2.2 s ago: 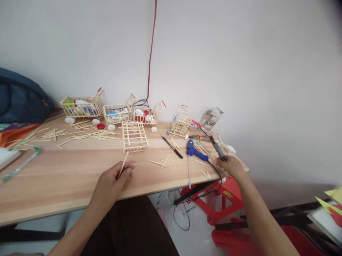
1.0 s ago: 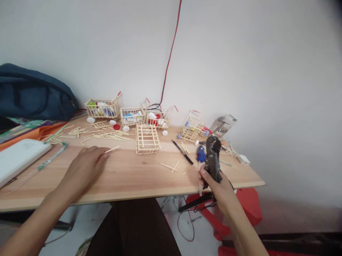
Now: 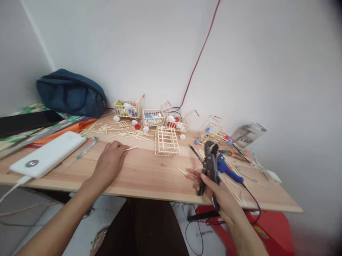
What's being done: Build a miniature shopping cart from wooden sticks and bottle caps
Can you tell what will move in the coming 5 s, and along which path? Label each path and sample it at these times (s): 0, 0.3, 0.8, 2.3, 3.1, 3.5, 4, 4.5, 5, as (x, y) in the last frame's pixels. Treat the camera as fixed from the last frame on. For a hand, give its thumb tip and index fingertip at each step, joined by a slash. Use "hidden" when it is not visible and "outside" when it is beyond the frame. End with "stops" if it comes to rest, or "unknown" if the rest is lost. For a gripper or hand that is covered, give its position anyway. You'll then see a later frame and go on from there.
black cutting pliers: (211, 169) (214, 165) (197, 162) (296, 176) (294, 180) (295, 180) (291, 176) (292, 176) (259, 171)
long wooden stick: (129, 149) (129, 152) (121, 147) (118, 146) stops
pair of cut wooden sticks: (183, 172) (183, 172) (183, 172) (183, 172) (183, 172) (183, 172) hidden hidden (185, 163)
left hand: (126, 151)/(130, 149) (124, 153)/(127, 154) (115, 148)/(121, 149) (202, 156)/(204, 156) (196, 157)/(200, 157) (196, 156)/(201, 155) (195, 168)/(201, 170) (190, 173)/(197, 173) (183, 178)/(188, 179)
right hand: (201, 172)/(195, 171) (205, 169)/(203, 169) (188, 176)/(186, 175) (263, 183)/(261, 182) (266, 186)/(265, 186) (267, 186)/(268, 187) (264, 183)/(268, 186) (271, 182)/(268, 186) (250, 177)/(259, 184)

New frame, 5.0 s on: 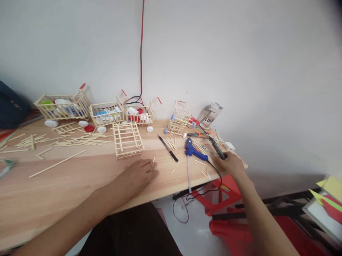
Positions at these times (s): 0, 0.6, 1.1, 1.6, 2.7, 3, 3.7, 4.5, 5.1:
black cutting pliers: (218, 149) (213, 149) (213, 149) (209, 153) stops
pair of cut wooden sticks: (154, 159) (149, 167) stops
left hand: (151, 178)/(157, 176) (146, 178)/(152, 180) (144, 178)/(150, 180) stops
right hand: (213, 154)/(220, 158) (211, 154)/(220, 154) (211, 152)/(220, 147) (178, 142)/(181, 145) (171, 143)/(173, 139) unknown

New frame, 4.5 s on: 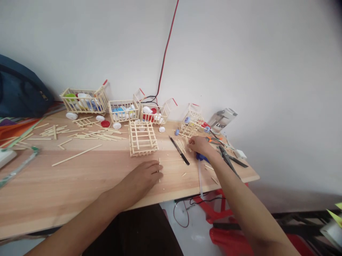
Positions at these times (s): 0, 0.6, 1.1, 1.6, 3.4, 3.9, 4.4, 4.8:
left hand: (158, 179)/(163, 179) (157, 179)/(162, 179) (156, 178)/(162, 179) (157, 179)/(162, 178) (158, 180)/(162, 181) (159, 179)/(162, 181) (159, 180)/(163, 180) (163, 177)/(168, 172)
right hand: (186, 145)/(188, 142) (181, 145)/(184, 142) (199, 130)/(197, 126) (200, 119)/(199, 121) (202, 119)/(200, 120) (183, 142)/(182, 144) unknown

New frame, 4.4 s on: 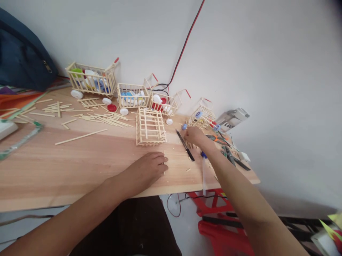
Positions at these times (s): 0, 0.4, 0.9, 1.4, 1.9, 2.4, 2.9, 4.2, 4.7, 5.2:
pair of short wooden sticks: hidden (184, 152) (151, 165) (143, 179) (131, 206) (121, 189) (103, 164) (102, 167) (105, 164) (105, 166)
pair of cut wooden sticks: (165, 159) (165, 159) (165, 159) (165, 159) (165, 159) (165, 159) (162, 154) (168, 146) stops
left hand: (164, 172)/(167, 173) (171, 170)/(176, 165) (161, 171)/(155, 175) (151, 189)/(150, 193) (141, 208)/(140, 217) (131, 185)/(129, 195) (112, 162)/(114, 161) (112, 167)/(110, 165) (115, 165)/(112, 160) (114, 167)/(112, 162)

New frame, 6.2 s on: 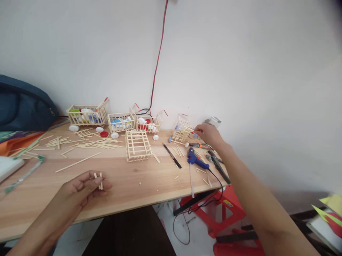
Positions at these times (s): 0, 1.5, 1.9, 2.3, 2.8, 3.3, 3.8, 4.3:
pair of short wooden sticks: (99, 181) (98, 162) (98, 162) (96, 159) (92, 158) (89, 158) hidden hidden
medium wooden stick: hidden hidden (178, 143) (149, 169) (103, 180) (77, 177) (140, 160) (156, 158)
left hand: (106, 179)/(104, 179) (100, 163)/(98, 168) (97, 162)/(96, 168) (92, 162)/(96, 163) (59, 157)/(65, 160) (89, 158)/(87, 162) (138, 176)/(145, 177) (150, 170)/(156, 174)
right hand: (196, 132)/(195, 133) (184, 158)/(184, 161) (183, 152)/(183, 156) (159, 175)/(159, 180) (123, 184)/(121, 187) (106, 178)/(105, 184) (141, 170)/(142, 178) (152, 168)/(152, 175)

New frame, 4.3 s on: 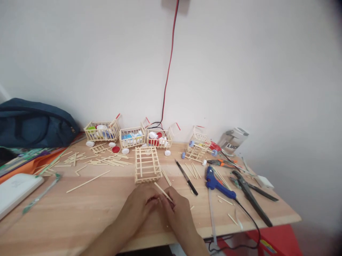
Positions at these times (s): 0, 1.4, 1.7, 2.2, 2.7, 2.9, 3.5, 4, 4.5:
pair of short wooden sticks: hidden (156, 198) (156, 198) (153, 202) (156, 198) (156, 199) (155, 202) (155, 204) (153, 209)
medium wooden stick: (164, 192) (176, 187) (176, 188) (176, 190) (171, 204) stops
left hand: (159, 199)/(165, 204) (155, 201)/(156, 205) (155, 200)/(155, 204) (154, 198)/(158, 200) (157, 198)/(160, 203) (155, 200)/(160, 204) (159, 201)/(158, 210) (95, 183)/(102, 180) (78, 178)/(85, 176)
right hand: (162, 194)/(162, 203) (183, 191)/(183, 194) (184, 192)/(184, 194) (186, 192)/(184, 189) (161, 197)/(161, 196) (159, 196)/(160, 199) (156, 201)/(158, 203) (160, 198)/(163, 201) (158, 202)/(161, 204)

